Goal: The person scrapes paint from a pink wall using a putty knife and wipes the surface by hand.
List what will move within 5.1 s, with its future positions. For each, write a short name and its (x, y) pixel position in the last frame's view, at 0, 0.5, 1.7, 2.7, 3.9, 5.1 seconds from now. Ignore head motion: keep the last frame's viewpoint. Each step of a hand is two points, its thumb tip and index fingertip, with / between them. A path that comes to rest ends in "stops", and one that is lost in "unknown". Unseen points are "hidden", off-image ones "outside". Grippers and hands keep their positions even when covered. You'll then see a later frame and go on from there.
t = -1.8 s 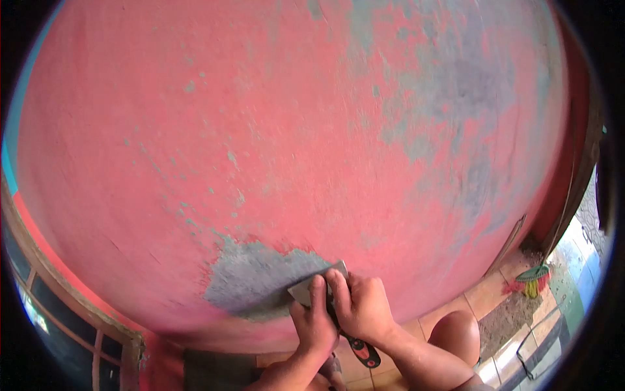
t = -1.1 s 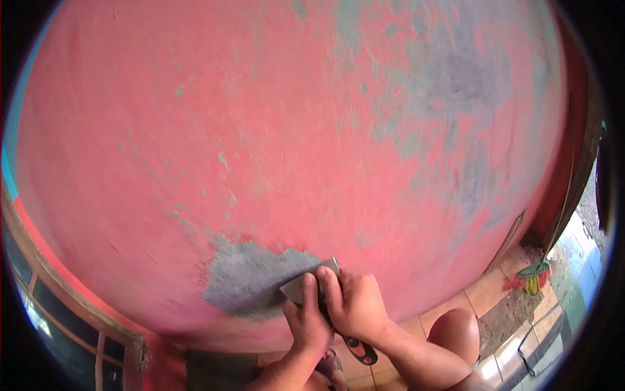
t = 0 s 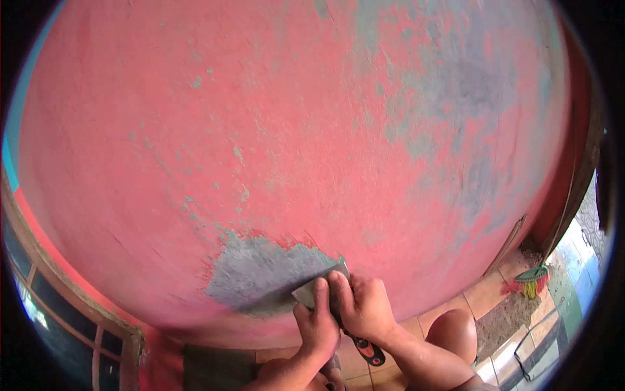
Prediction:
putty knife with black and orange handle: (340, 313) (335, 309) (465, 273) (462, 272) (457, 273) (458, 290)
left hand: (316, 279)/(331, 281) (311, 276)/(330, 280) (371, 274)/(329, 234) (203, 277)/(168, 265) (278, 287)/(237, 262) (347, 320)/(343, 309)
right hand: (333, 276)/(338, 288) (330, 275)/(335, 288) (472, 252)/(462, 253) (476, 250)/(468, 251) (469, 251)/(459, 253) (480, 260)/(464, 253)

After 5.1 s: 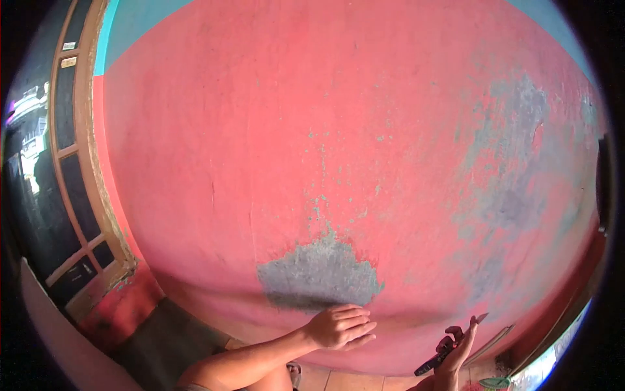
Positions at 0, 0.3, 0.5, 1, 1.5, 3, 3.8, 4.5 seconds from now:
putty knife with black and orange handle: (451, 346) (450, 340) (433, 337) (354, 300) (361, 273) (351, 278) (356, 284) (361, 285)
left hand: (370, 335)/(372, 324) (368, 329)/(372, 315) (381, 345)/(385, 321) (345, 243)/(350, 266) (349, 222)/(368, 235) (346, 232)/(361, 250) (354, 232)/(365, 258) (356, 243)/(369, 261)
right hand: (477, 326)/(466, 320) (477, 330)/(452, 324) (448, 327)/(443, 305) (371, 257)/(357, 258) (383, 228)/(367, 234) (374, 242)/(360, 244) (380, 242)/(365, 246) (378, 248)/(366, 254)

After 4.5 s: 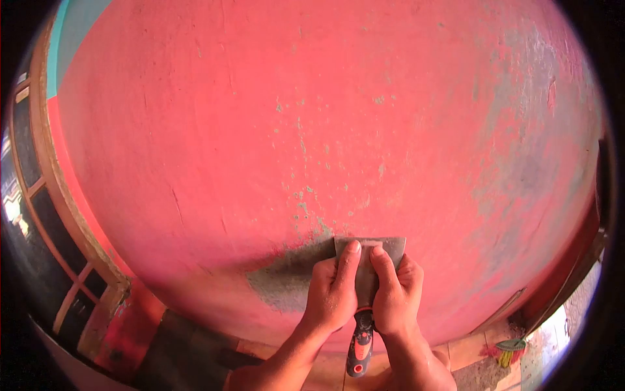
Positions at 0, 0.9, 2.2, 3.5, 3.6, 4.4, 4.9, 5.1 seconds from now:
putty knife with black and orange handle: (365, 301) (360, 308) (355, 297) (373, 308) (373, 309) (341, 305) (345, 315) (340, 313)
left hand: (351, 249)/(370, 266) (350, 256)/(364, 278) (342, 238)/(354, 271) (361, 253)/(373, 273) (360, 253)/(373, 273) (316, 246)/(330, 271) (299, 249)/(332, 266) (290, 274)/(308, 271)
right hand: (381, 252)/(367, 261) (373, 270)/(361, 269) (371, 259)/(358, 259) (397, 260)/(385, 259) (395, 262)/(384, 260) (381, 295)/(397, 260) (330, 311)/(318, 305) (326, 305)/(316, 296)

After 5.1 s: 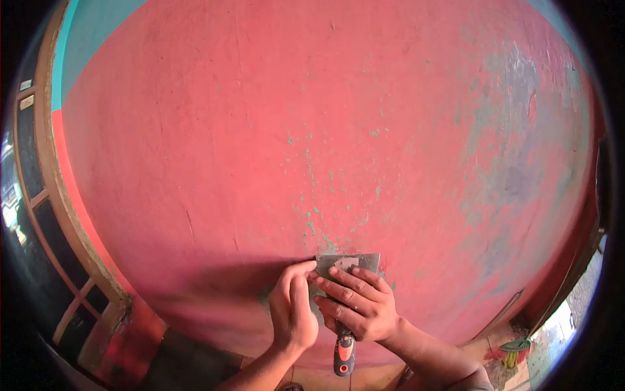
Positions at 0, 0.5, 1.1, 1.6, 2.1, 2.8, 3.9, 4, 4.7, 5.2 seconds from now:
left hand: (302, 278)/(316, 277) (373, 375)/(368, 364) (366, 367)/(353, 362) (365, 358)/(349, 358) (369, 361)/(352, 358) (367, 363)/(359, 358) (375, 357)/(357, 362) (375, 362)/(357, 365) (369, 359)/(353, 362) (364, 366)/(349, 368)
right hand: (333, 307)/(324, 299) (331, 298)/(320, 290) (332, 307)/(321, 302) (330, 302)/(319, 296) (330, 295)/(319, 288) (331, 297)/(320, 293) (330, 292)/(321, 288) (329, 294)/(320, 291) (324, 292)/(324, 291) (322, 287)/(320, 287)

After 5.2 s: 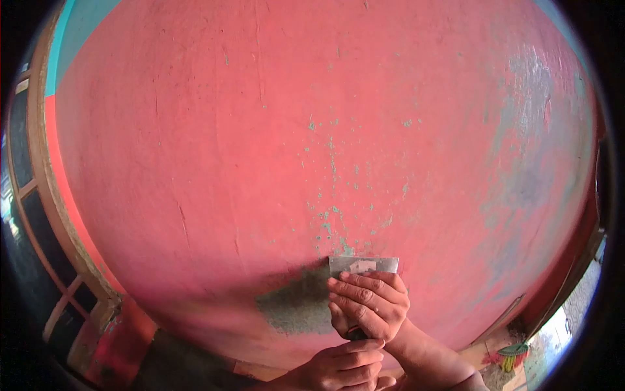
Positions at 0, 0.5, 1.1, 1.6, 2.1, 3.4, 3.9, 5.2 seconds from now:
putty knife with black and orange handle: (357, 319) (360, 323) (363, 313) (361, 306) (361, 319) (343, 321) (348, 324) (365, 327)
left hand: (378, 378)/(361, 380) (385, 374)/(369, 374) (387, 362)/(369, 370) (394, 366)/(371, 375) (387, 374)/(370, 373) (385, 376)/(369, 378) (379, 373)/(361, 379) (377, 369)/(368, 367)
right hand: (338, 296)/(337, 297) (340, 301)/(340, 300) (344, 292)/(343, 289) (343, 284)/(340, 282) (345, 298)/(342, 299) (327, 299)/(323, 303) (330, 301)/(324, 304) (327, 317)/(340, 304)

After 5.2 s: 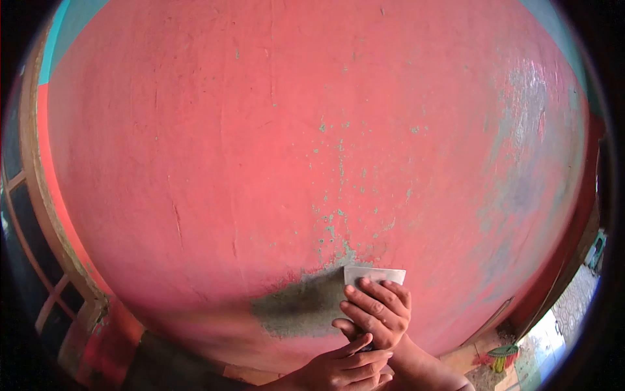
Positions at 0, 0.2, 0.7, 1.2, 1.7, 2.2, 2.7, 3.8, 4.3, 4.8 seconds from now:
putty knife with black and orange handle: (367, 328) (372, 328) (376, 323) (378, 330) (380, 333) (388, 333) (386, 326) (387, 328) stops
left hand: (379, 369)/(371, 368) (390, 385)/(383, 380) (398, 376)/(389, 377) (397, 372)/(383, 377) (399, 376)/(385, 380) (405, 384)/(388, 378) (400, 369)/(387, 371) (401, 372)/(398, 376) (409, 374)/(399, 380) (406, 373)/(395, 377)
right hand: (330, 319)/(343, 306) (341, 322)/(351, 308) (349, 311)/(354, 306) (352, 318)/(358, 312) (355, 322)/(363, 317) (361, 322)/(368, 315) (364, 314)/(370, 309) (364, 315)/(368, 311) (364, 321)/(368, 316) (361, 321)/(368, 315)

